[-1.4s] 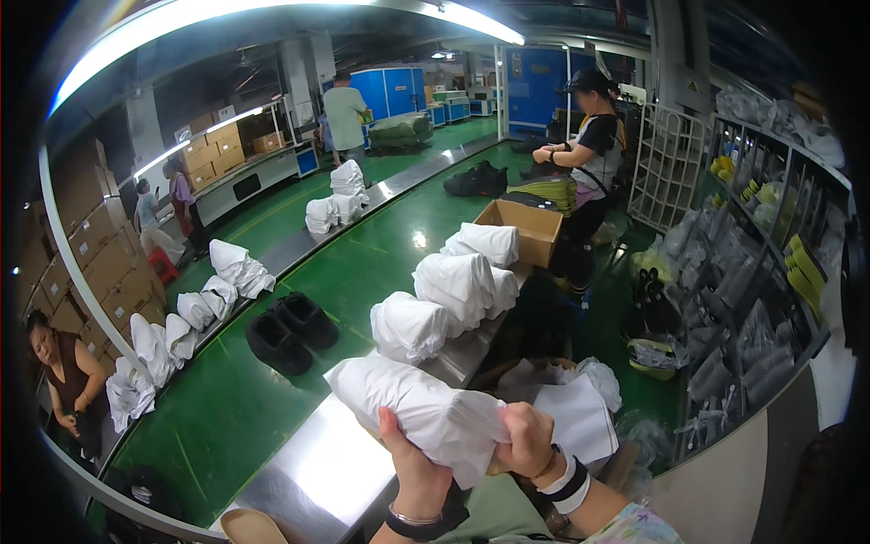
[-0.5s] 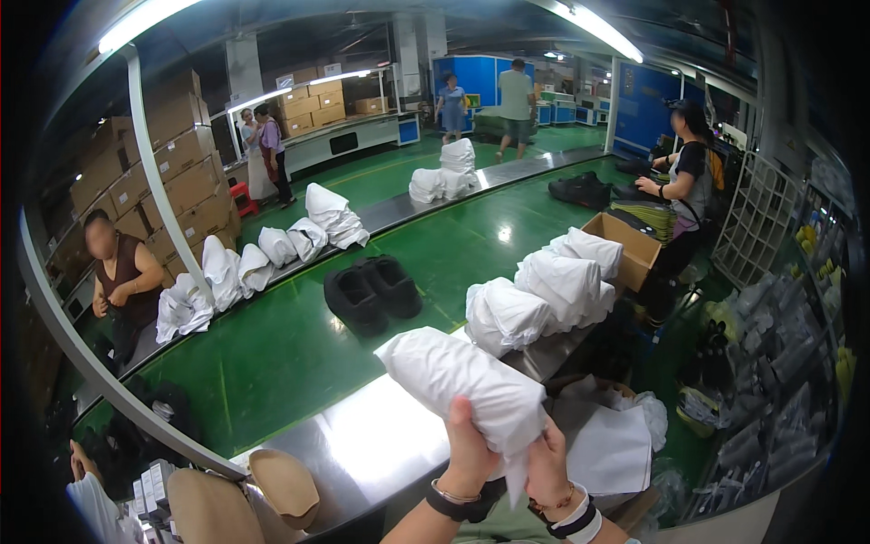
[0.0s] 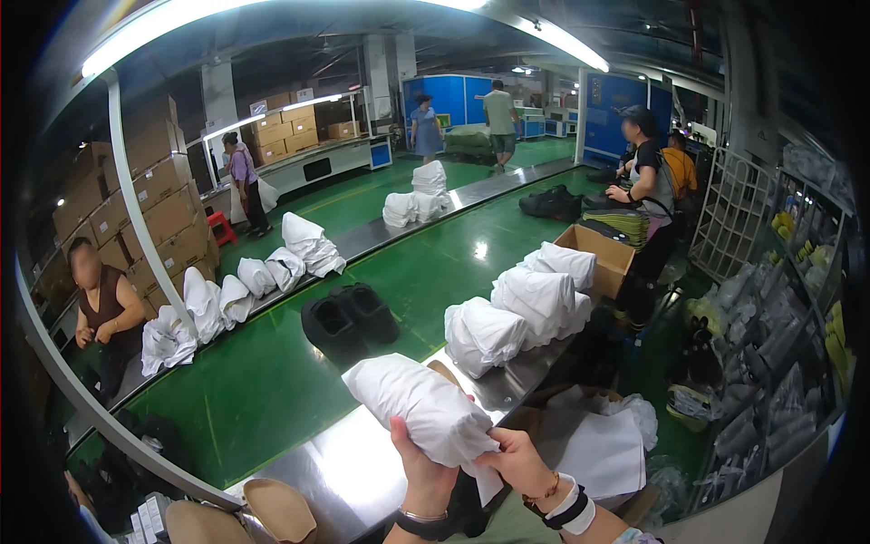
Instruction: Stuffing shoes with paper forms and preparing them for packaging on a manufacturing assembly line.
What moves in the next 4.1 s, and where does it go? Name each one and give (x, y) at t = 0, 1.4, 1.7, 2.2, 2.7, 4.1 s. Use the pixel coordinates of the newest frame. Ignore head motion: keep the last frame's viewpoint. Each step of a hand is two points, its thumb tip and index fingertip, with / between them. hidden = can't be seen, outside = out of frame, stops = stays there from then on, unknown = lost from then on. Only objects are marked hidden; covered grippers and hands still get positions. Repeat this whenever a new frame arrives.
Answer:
large white paper shoe form: (419, 408) (448, 410) (438, 414) (404, 410) (407, 417) (420, 303)
black shoe: (368, 314) (368, 314) (368, 314) (368, 314) (368, 314) (347, 338)
left hand: (387, 416)/(438, 389) (456, 458)/(457, 422) (455, 456)/(442, 423) (399, 430)/(406, 409) (375, 429)/(394, 414) (336, 315)/(329, 296)
right hand: (472, 455)/(465, 441) (508, 404)/(485, 398) (483, 422)/(462, 415) (435, 470)/(476, 410) (416, 461)/(462, 415) (431, 313)/(453, 289)

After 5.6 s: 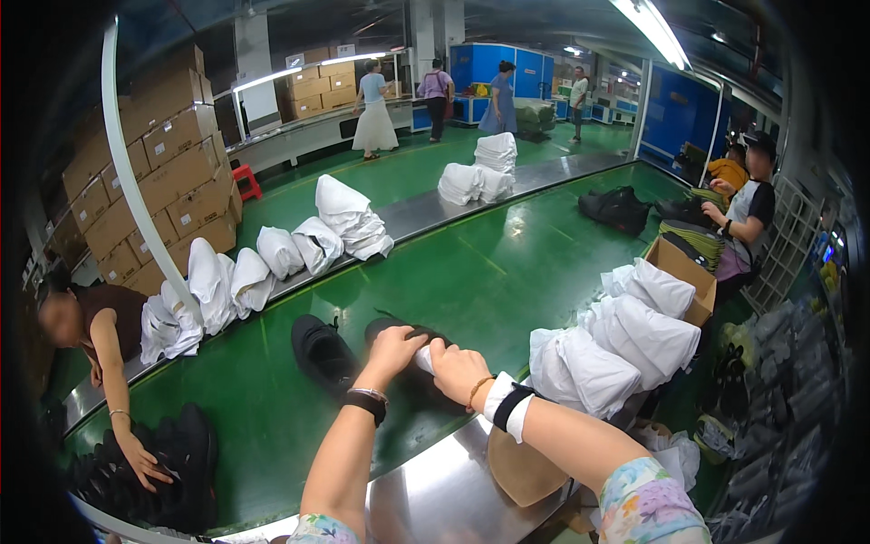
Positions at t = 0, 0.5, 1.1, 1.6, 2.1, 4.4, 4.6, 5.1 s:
large white paper shoe form: (427, 359) (418, 358) (412, 364) (409, 368) (407, 369) (384, 381) (381, 382) (367, 385)
black shoe: (415, 356) (413, 358) (409, 360) (409, 359) (408, 360) (383, 366) (381, 367) (370, 369)
left hand: (425, 336)/(418, 336) (401, 322)/(403, 339) (396, 328)/(401, 344) (392, 328)/(397, 347) (396, 340)/(388, 356) (365, 360)/(367, 351) (362, 362)/(364, 352) (351, 363)/(351, 354)
right hand: (441, 368)/(444, 350) (435, 373)/(439, 356) (430, 377)/(435, 359) (426, 378)/(429, 358) (422, 378)/(425, 359) (402, 391)/(403, 373) (400, 392)/(401, 374) (384, 391)/(390, 374)

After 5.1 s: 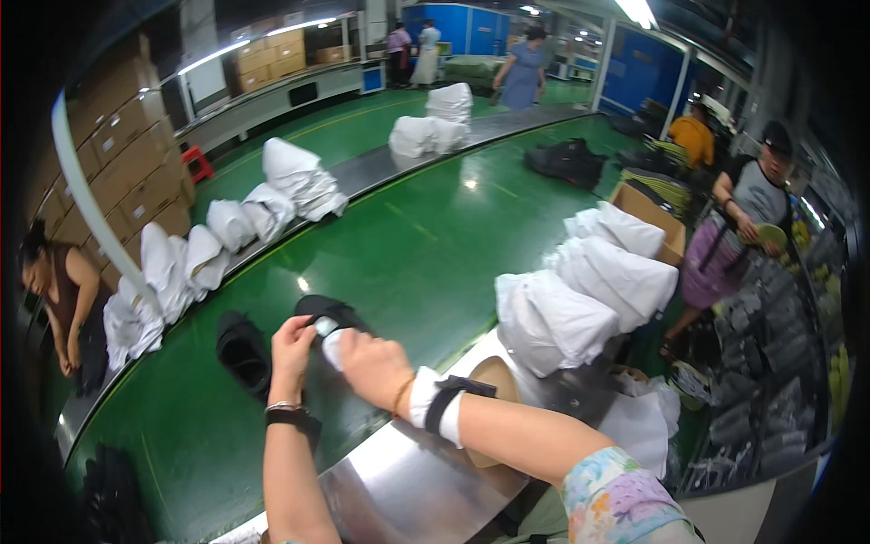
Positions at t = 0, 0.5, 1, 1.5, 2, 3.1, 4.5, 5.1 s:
large white paper shoe form: (334, 348) (472, 272) (574, 363) (608, 352) (692, 258) (654, 269) (633, 278) (633, 278)
black shoe: (337, 330) (350, 355) (356, 337) (384, 332) (365, 345) (368, 341) (418, 540) (416, 531)
left hand: (316, 326)/(316, 316) (326, 319)/(320, 311) (345, 336)/(344, 317) (351, 326)/(352, 309) (332, 324)/(329, 309) (339, 319)/(338, 305) (387, 527)/(379, 519) (384, 524)/(368, 502)
right hand: (354, 353)/(358, 333) (524, 311)/(550, 262) (600, 416)/(631, 390) (623, 403)/(661, 378) (702, 306)/(733, 289) (690, 288)/(709, 252) (402, 516)/(396, 502) (396, 505)/(402, 494)

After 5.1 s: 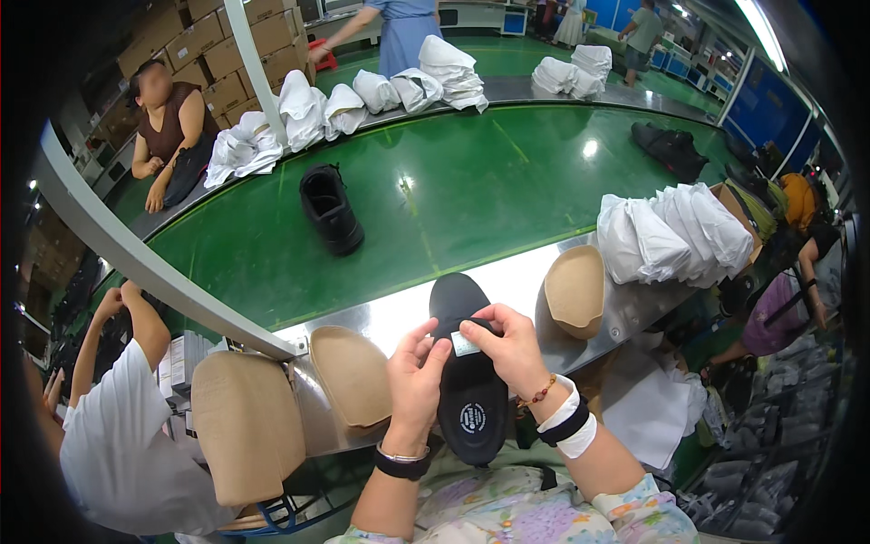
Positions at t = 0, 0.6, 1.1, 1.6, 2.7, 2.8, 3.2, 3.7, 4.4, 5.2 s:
black shoe: (466, 367) (442, 315) (453, 292) (464, 279) stops
stack of white paper sheets: (644, 408) (644, 408) (633, 407) (642, 398) (650, 385) (652, 382) (667, 386) (677, 381) (675, 386) (668, 400)
left hand: (445, 342)/(437, 321) (410, 302)/(407, 283) (433, 267)/(402, 233) (635, 402)/(639, 385) (625, 422)/(639, 406) (634, 426)/(652, 409) (646, 407)/(677, 400) (655, 392)/(683, 382) (653, 395)/(682, 391) (667, 417)/(666, 412)
right hand: (467, 324)/(472, 322) (493, 342)/(511, 309) (637, 459)/(642, 471) (638, 442)/(640, 445) (648, 422)/(649, 412) (647, 419)/(650, 408) (652, 417)/(657, 402) (649, 430)/(663, 429) (670, 453)/(664, 456) (656, 453)/(666, 448)

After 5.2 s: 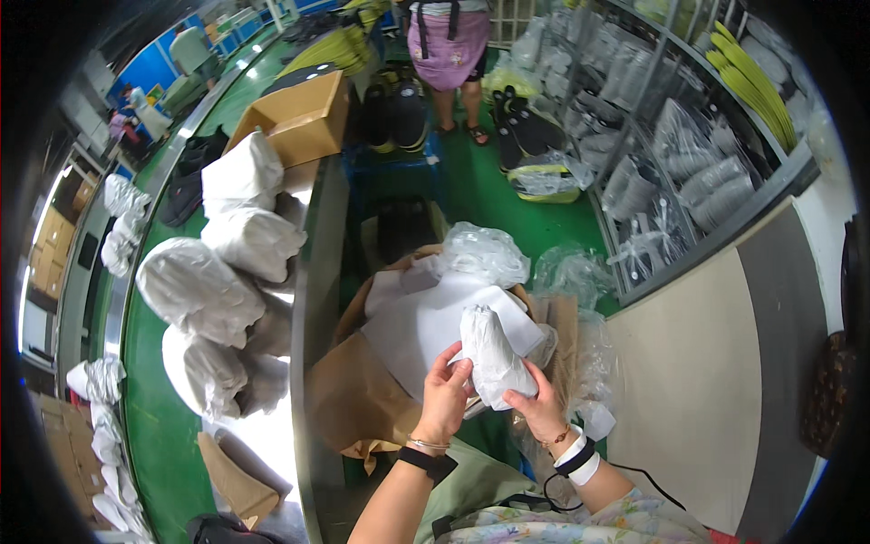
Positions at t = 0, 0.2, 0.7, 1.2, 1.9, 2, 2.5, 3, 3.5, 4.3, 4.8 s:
black shoe: (224, 532) (224, 532) (224, 532) (224, 532) (234, 543) (240, 528) (243, 521) (238, 525) (203, 530) (147, 432) (147, 432)
black shoe: hidden outside outside outside outside outside outside outside outside outside (158, 456)
small white paper shoe form: hidden hidden (272, 530) outside outside outside (231, 542) hidden hidden hidden hidden
small white paper shoe form: (495, 358) (485, 355) (330, 413) (256, 462) stops
left hand: (463, 361)/(462, 346) (469, 370)/(471, 361) outside outside outside outside (217, 535)/(210, 525) (216, 531)/(204, 521) (127, 509)/(123, 518) outside (177, 456)/(174, 446)
right hand: (503, 398)/(515, 359) (508, 395)/(506, 356) (357, 462)/(335, 415) (288, 535)/(251, 481) outside outside (240, 542)/(215, 524) (235, 533)/(211, 508) (197, 535)/(193, 521) (91, 468)/(93, 457) (373, 286)/(361, 269)

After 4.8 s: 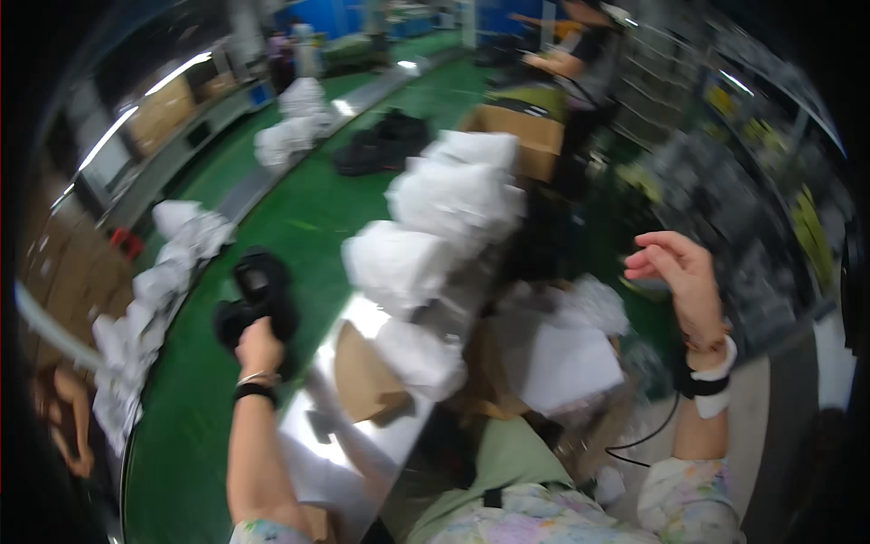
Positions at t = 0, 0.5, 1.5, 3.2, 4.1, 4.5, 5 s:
black shoe: (241, 326) (222, 381) stops
stack of white paper sheets: (557, 360) (538, 358) (535, 341) (520, 361) (555, 339) (579, 365) (579, 365)
small white paper shoe form: hidden hidden hidden hidden (592, 387) (672, 327) (392, 468)
left hand: (259, 338)/(260, 328) (209, 235)/(208, 220) (542, 380)/(544, 353) (515, 430)/(512, 414) (533, 413)/(533, 396) (598, 339)/(549, 290) outside/(205, 352)
right hand: (651, 251)/(637, 245) (602, 382)/(612, 377) (555, 357)/(558, 347) (564, 384)/(556, 387) (609, 382)/(613, 376) (702, 343)/(700, 322) (389, 391)/(307, 381)

